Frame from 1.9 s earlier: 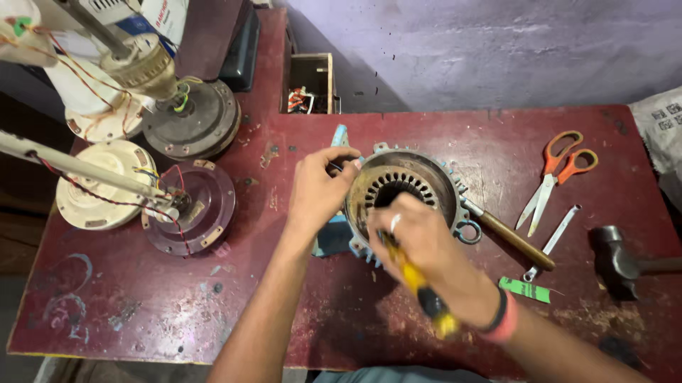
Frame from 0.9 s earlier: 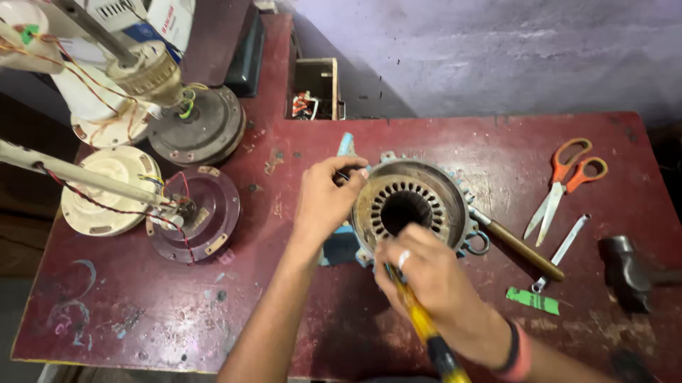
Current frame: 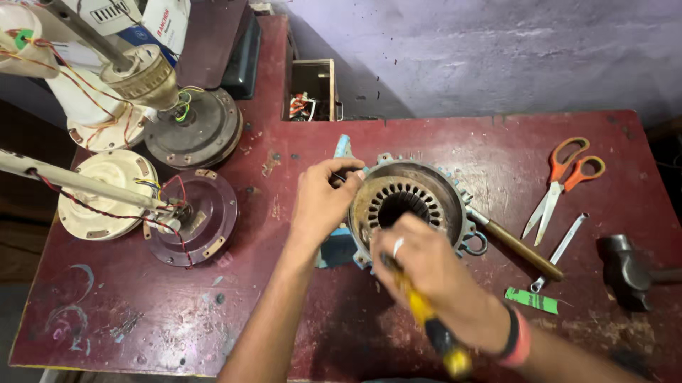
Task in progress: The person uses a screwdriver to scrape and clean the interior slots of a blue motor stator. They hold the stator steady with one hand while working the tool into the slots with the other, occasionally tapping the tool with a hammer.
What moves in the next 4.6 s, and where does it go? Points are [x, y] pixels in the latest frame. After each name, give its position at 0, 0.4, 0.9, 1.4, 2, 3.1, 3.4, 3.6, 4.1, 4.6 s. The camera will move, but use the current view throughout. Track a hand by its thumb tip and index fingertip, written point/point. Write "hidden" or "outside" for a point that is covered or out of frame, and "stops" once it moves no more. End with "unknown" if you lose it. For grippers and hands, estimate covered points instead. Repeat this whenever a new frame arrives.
yellow-handled screwdriver with black tape: [419, 304] [427, 283] [422, 292] [433, 249] [422, 262] [412, 303] [411, 288] [423, 262] [414, 294] [436, 205]
right hand: [377, 251]/[377, 240] [380, 246]/[381, 235] [379, 246]/[382, 239] [387, 231]/[390, 224] [380, 239]/[379, 232] [375, 260]/[369, 247] [378, 246]/[375, 251] [376, 249]/[376, 243] [374, 248]/[374, 241] [378, 220]/[380, 215]

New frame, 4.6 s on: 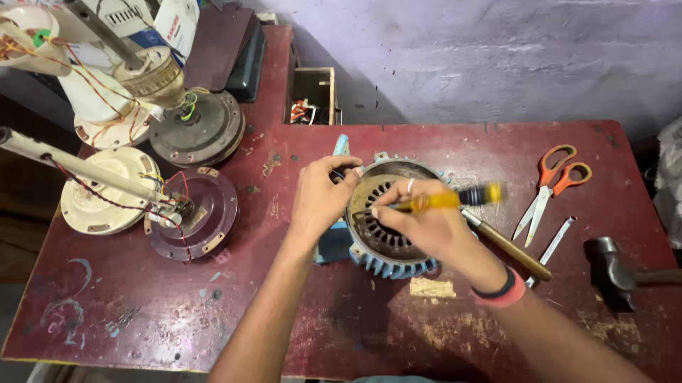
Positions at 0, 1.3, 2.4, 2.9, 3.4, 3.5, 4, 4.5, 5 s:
yellow-handled screwdriver with black tape: [432, 201] [395, 132] [433, 270] [425, 246] [418, 277] [422, 247] [422, 273] [430, 227] [423, 237]
right hand: [376, 216]/[378, 211] [361, 183]/[366, 183] [382, 247]/[377, 235] [370, 233]/[367, 223] [372, 235]/[370, 229] [374, 232]/[372, 224] [375, 229]/[373, 227] [389, 206]/[387, 202] [378, 204]/[381, 198]

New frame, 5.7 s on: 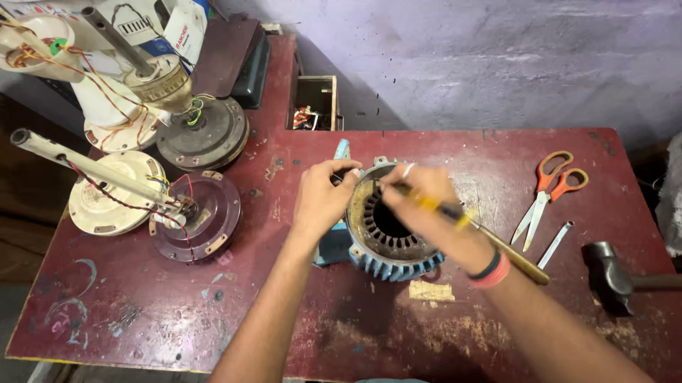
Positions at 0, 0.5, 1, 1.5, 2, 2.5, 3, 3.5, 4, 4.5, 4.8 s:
yellow-handled screwdriver with black tape: [426, 202] [436, 165] [422, 149] [420, 146] [414, 159] [429, 139] [432, 132] [424, 136] [430, 167] [421, 236] [428, 241]
left hand: [354, 171]/[356, 162] [354, 170]/[355, 162] [353, 171]/[353, 165] [354, 171]/[354, 165] [354, 169]/[355, 163] [339, 165]/[343, 154] [344, 165]/[347, 156] [344, 166]/[346, 158] [347, 166]/[349, 159] [349, 168]/[351, 161] [350, 167]/[353, 163]
right hand: [383, 196]/[382, 194] [382, 181]/[386, 179] [373, 173]/[382, 177] [376, 173]/[384, 173] [378, 175]/[384, 173] [378, 171]/[384, 169] [376, 174]/[383, 173] [373, 174]/[382, 172] [381, 177]/[385, 173] [382, 205]/[385, 194] [385, 219]/[387, 201]

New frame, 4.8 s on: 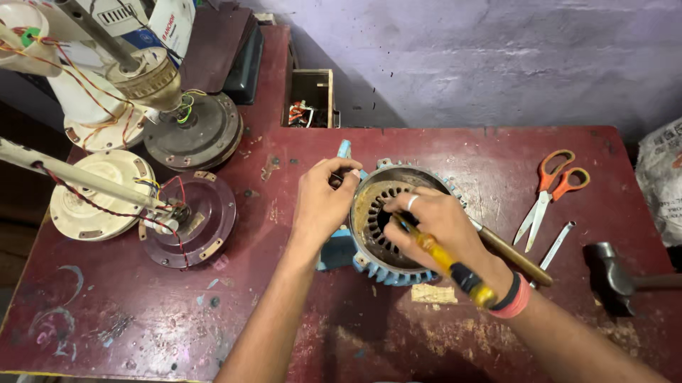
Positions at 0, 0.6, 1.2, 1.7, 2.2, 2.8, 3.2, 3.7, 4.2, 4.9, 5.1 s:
yellow-handled screwdriver with black tape: [436, 251] [422, 248] [437, 244] [435, 247] [435, 249] [439, 256] [438, 264] [440, 249] [457, 260] [453, 246] [458, 244]
right hand: [391, 228]/[393, 210] [393, 221]/[393, 209] [387, 231]/[386, 221] [387, 228]/[389, 221] [385, 223]/[387, 217] [387, 229]/[389, 223] [385, 239]/[387, 233] [391, 239]/[392, 231] [399, 235]/[400, 227] [399, 230]/[398, 221] [398, 228]/[398, 220]

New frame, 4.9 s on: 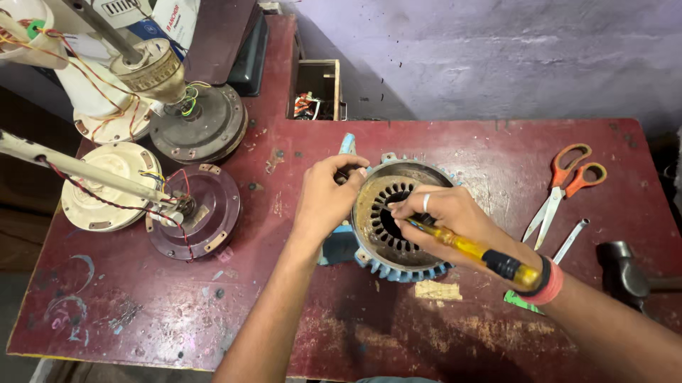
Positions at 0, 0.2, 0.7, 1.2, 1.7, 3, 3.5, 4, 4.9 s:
yellow-handled screwdriver with black tape: [458, 244] [464, 242] [465, 241] [454, 246] [464, 243] [460, 247] [464, 244] [463, 245] [514, 252]
left hand: [361, 172]/[362, 164] [361, 171]/[364, 164] [359, 172]/[362, 164] [361, 171]/[362, 164] [360, 172]/[362, 164] [362, 171]/[364, 164] [361, 171]/[362, 163] [362, 171]/[364, 163] [349, 161]/[355, 154]
right hand: [402, 227]/[401, 217] [401, 224]/[401, 216] [402, 224]/[403, 215] [400, 229]/[397, 217] [405, 223]/[405, 217] [398, 227]/[400, 217] [399, 225]/[399, 213] [403, 226]/[403, 215] [445, 205]/[449, 202]

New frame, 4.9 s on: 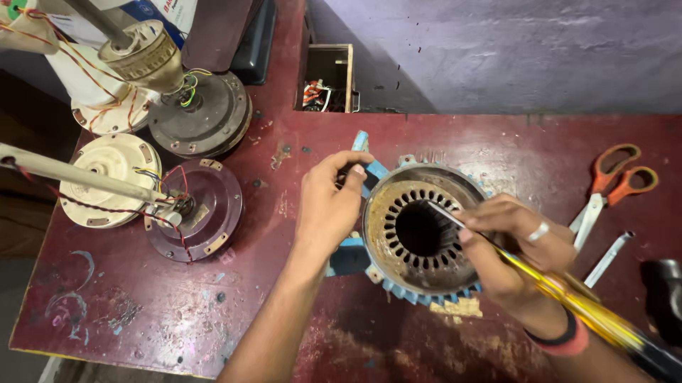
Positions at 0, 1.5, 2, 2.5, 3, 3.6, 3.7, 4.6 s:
yellow-handled screwdriver with black tape: [554, 289] [551, 277] [518, 269] [468, 249] [437, 275] [502, 279] [507, 282] [527, 301]
left hand: [359, 168]/[366, 159] [333, 185]/[347, 164] [352, 185]/[360, 176] [357, 189]/[364, 183] [365, 189]/[365, 185] stops
right hand: [471, 226]/[476, 223] [479, 216]/[493, 222] [433, 218]/[437, 209] [416, 216]/[422, 209] [410, 231]/[414, 227] [452, 229]/[456, 212] [455, 231]/[458, 216] [457, 237]/[468, 234]

